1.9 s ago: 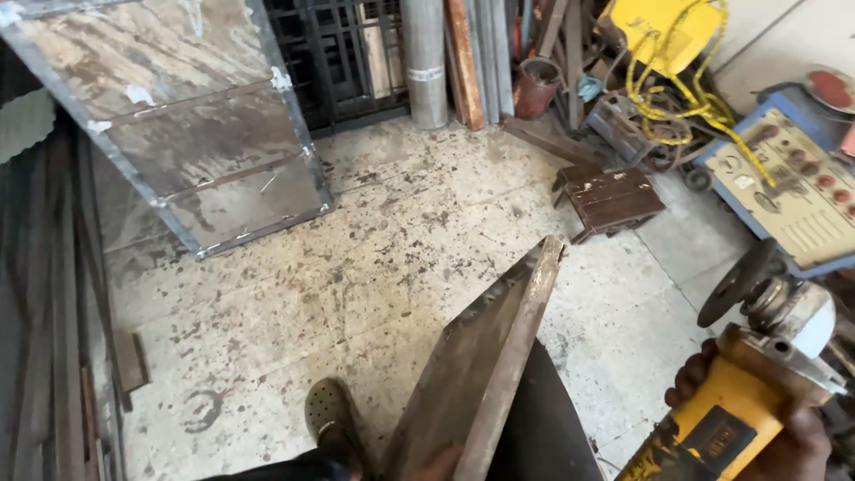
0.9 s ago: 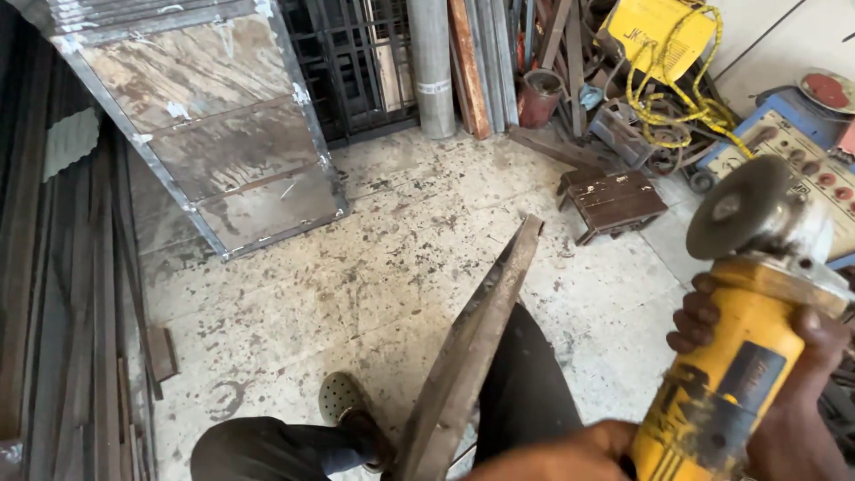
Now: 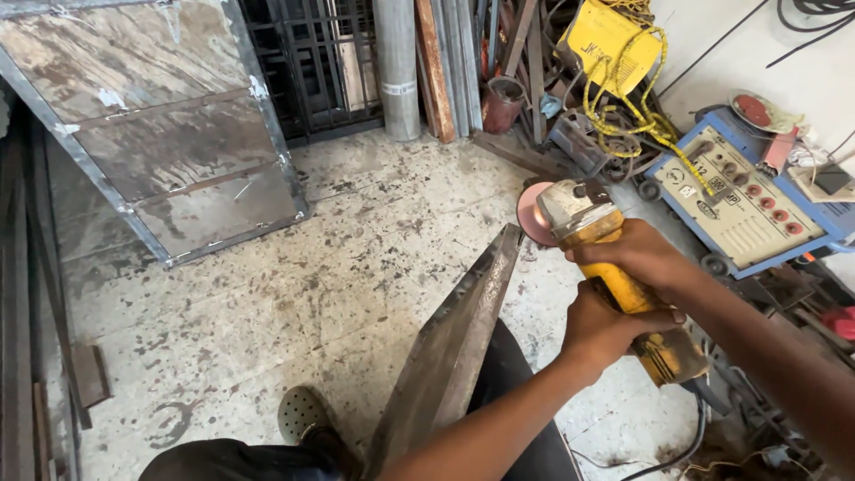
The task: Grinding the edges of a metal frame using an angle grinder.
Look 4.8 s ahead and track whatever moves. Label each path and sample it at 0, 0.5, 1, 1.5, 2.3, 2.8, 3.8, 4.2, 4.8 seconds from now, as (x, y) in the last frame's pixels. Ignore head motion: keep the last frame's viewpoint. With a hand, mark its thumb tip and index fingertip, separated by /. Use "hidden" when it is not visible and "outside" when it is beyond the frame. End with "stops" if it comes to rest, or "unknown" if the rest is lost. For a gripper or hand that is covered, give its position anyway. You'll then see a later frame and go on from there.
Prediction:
yellow angle grinder: (612, 267) (616, 266) (611, 267) (606, 262) (607, 263) (599, 243) (584, 241) (584, 233) (577, 230)
left hand: (678, 320)/(642, 289) (677, 313)/(641, 283) (676, 308)/(632, 276) (671, 308)/(631, 274) (670, 308)/(637, 279) (665, 277)/(608, 249) (651, 268)/(587, 239) (644, 263)/(590, 236) (643, 255)/(588, 233)
right hand: (575, 256)/(577, 249) (570, 259)/(570, 249) (563, 260)/(560, 236) (563, 259)/(565, 243) (560, 260)/(560, 244) (559, 234)/(558, 222) (545, 235)/(546, 222) (542, 232)/(541, 219) (537, 232)/(545, 219)

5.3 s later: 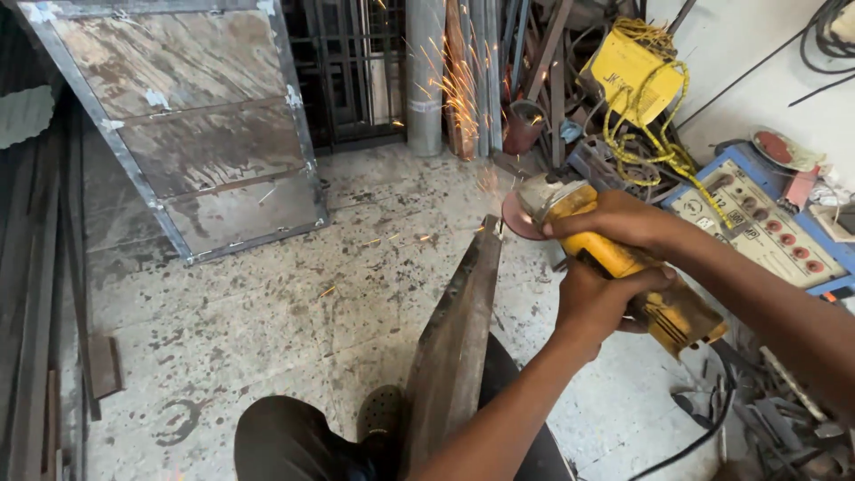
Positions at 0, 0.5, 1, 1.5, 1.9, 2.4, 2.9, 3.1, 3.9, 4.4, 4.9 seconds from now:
yellow angle grinder: (609, 254) (601, 236) (597, 220) (590, 218) (595, 229) (592, 232) (587, 238) (586, 237) (600, 247) (589, 245) (582, 238)
left hand: (670, 277)/(633, 255) (657, 244)/(643, 236) (646, 218)/(633, 213) (634, 220)/(621, 211) (642, 236)/(617, 223) (644, 247)/(612, 231) (640, 257)/(608, 235) (640, 259)/(610, 238) (650, 275)/(591, 254) (643, 271)/(578, 248) (637, 259)/(571, 236)
right hand: (552, 232)/(567, 239) (541, 209)/(555, 225) (531, 197)/(538, 213) (529, 194)/(536, 210) (535, 204)/(548, 209) (537, 209)/(552, 216) (537, 216)/(562, 224) (537, 217)/(554, 223) (560, 223)/(565, 227) (546, 227)/(558, 227) (538, 224)/(548, 219)

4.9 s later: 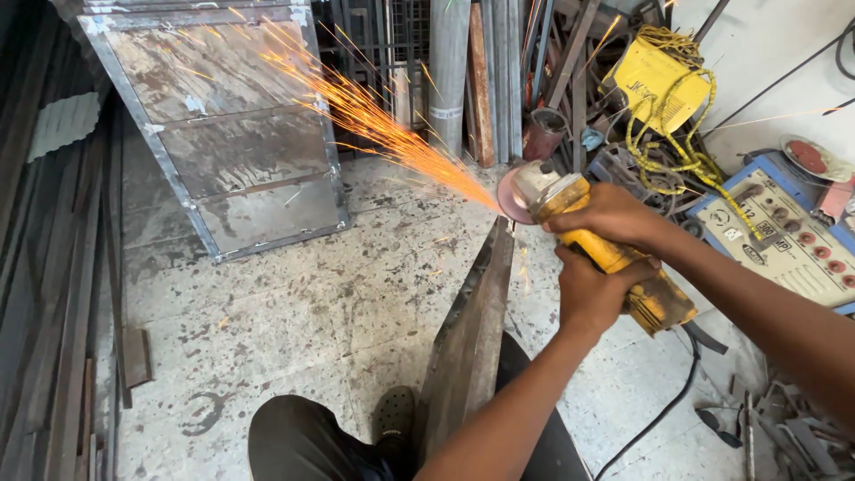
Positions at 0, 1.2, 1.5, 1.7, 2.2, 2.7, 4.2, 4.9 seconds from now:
yellow angle grinder: (598, 243) (607, 241) (628, 232) (626, 227) (625, 254) (589, 346) (722, 438) (727, 465)
metal frame with sheet panel: (468, 350) (468, 350) (468, 350) (468, 350) (468, 350) (468, 350) (466, 362) (320, 395)
left hand: (654, 262)/(587, 241) (650, 258)/(593, 239) (665, 264)/(631, 230) (667, 257)/(644, 229) (682, 275)/(643, 258) (651, 417)/(580, 347) (487, 347)/(478, 289) (330, 347)/(272, 325)
right hand: (553, 229)/(564, 225) (560, 212)/(571, 218) (570, 187)/(568, 214) (561, 198)/(570, 224) (581, 234)/(581, 251) (576, 301)/(558, 316) (783, 406)/(699, 390) (794, 441)/(701, 422)

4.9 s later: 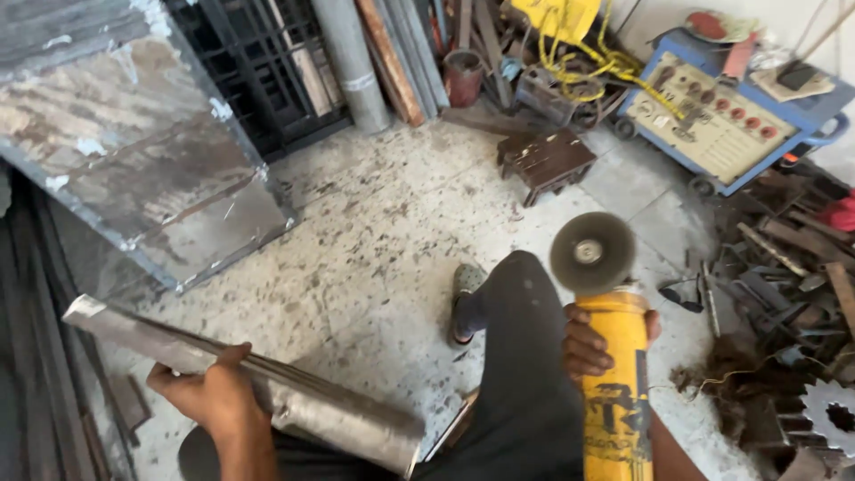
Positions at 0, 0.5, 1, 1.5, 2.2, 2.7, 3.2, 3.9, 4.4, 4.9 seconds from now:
yellow angle grinder: (612, 350) (634, 357) (636, 355) (624, 353) (589, 332) (609, 319) (620, 322) (599, 306) (565, 281) (555, 291)
metal frame with sheet panel: (261, 390) (293, 340) (286, 357) (293, 341) (367, 306) (411, 375) (359, 357) (380, 336) (392, 340) (392, 340)
left hand: (255, 346)/(192, 340) (231, 282)/(123, 304) (257, 326)/(255, 316) (262, 304)/(260, 291) (355, 311)/(344, 286) (464, 378)/(438, 328) (365, 349)/(346, 312) (397, 329)/(360, 298) (490, 357)/(457, 284) (560, 435)/(565, 378)
right hand: (660, 314)/(588, 319) (687, 331)/(613, 331) (683, 334)/(619, 335) (673, 325)/(609, 329) (632, 298)/(567, 303) (655, 286)/(590, 285) (667, 292)/(601, 293) (645, 276)/(582, 282) (609, 230)/(542, 244) (600, 230)/(538, 240)

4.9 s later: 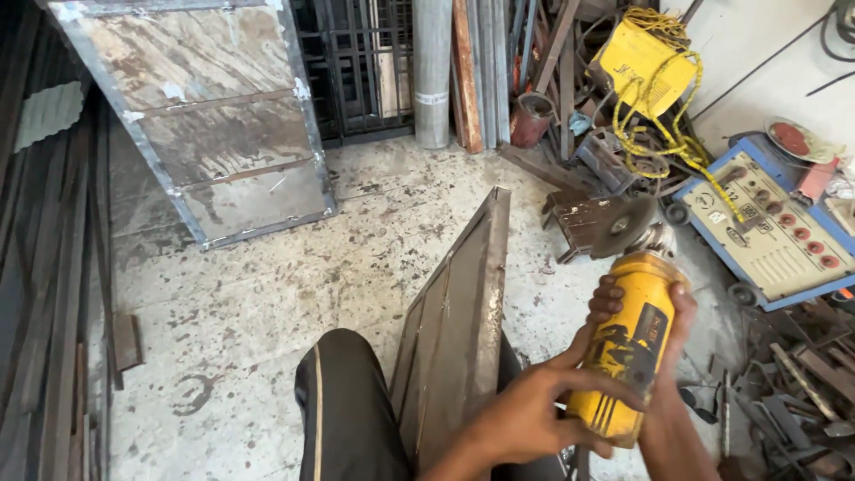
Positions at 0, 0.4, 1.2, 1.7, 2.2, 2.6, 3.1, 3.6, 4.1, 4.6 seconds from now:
yellow angle grinder: (631, 327) (604, 292) (600, 271) (584, 233) (585, 239) (587, 237) (583, 238) (590, 240) stops
left hand: (612, 461)/(633, 408) (685, 377)/(614, 326) (663, 322)/(630, 284) (633, 262)/(621, 247) (632, 261)/(621, 250) (632, 260)/(621, 250) (626, 261)/(618, 255) (630, 259)/(616, 252) (635, 263)/(622, 251) (636, 266)/(623, 255)
right hand: (683, 284)/(615, 279) (596, 249)/(585, 253) (563, 255)/(564, 246) (546, 211)/(560, 210) (545, 206)/(558, 214) (545, 207)/(560, 215) (539, 210)/(554, 218) (544, 204)/(549, 210) (551, 209)/(558, 213) (551, 208)/(554, 214)

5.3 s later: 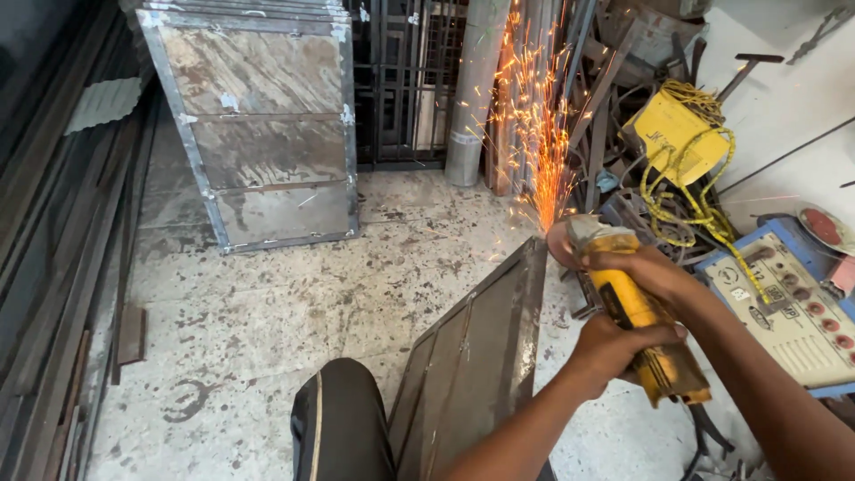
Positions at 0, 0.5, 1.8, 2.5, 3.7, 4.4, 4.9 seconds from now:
yellow angle grinder: (625, 299) (631, 302) (623, 302) (617, 294) (611, 286) stops
left hand: (675, 335)/(660, 323) (678, 335)/(664, 325) (670, 332)/(658, 321) (664, 322)/(650, 314) (663, 321)/(645, 303) stops
right hand: (587, 263)/(590, 267) (591, 261)/(591, 264) (583, 260)/(588, 265) (577, 257)/(585, 264) (569, 264)/(571, 258) (570, 262)/(584, 267) (570, 260)/(578, 260)

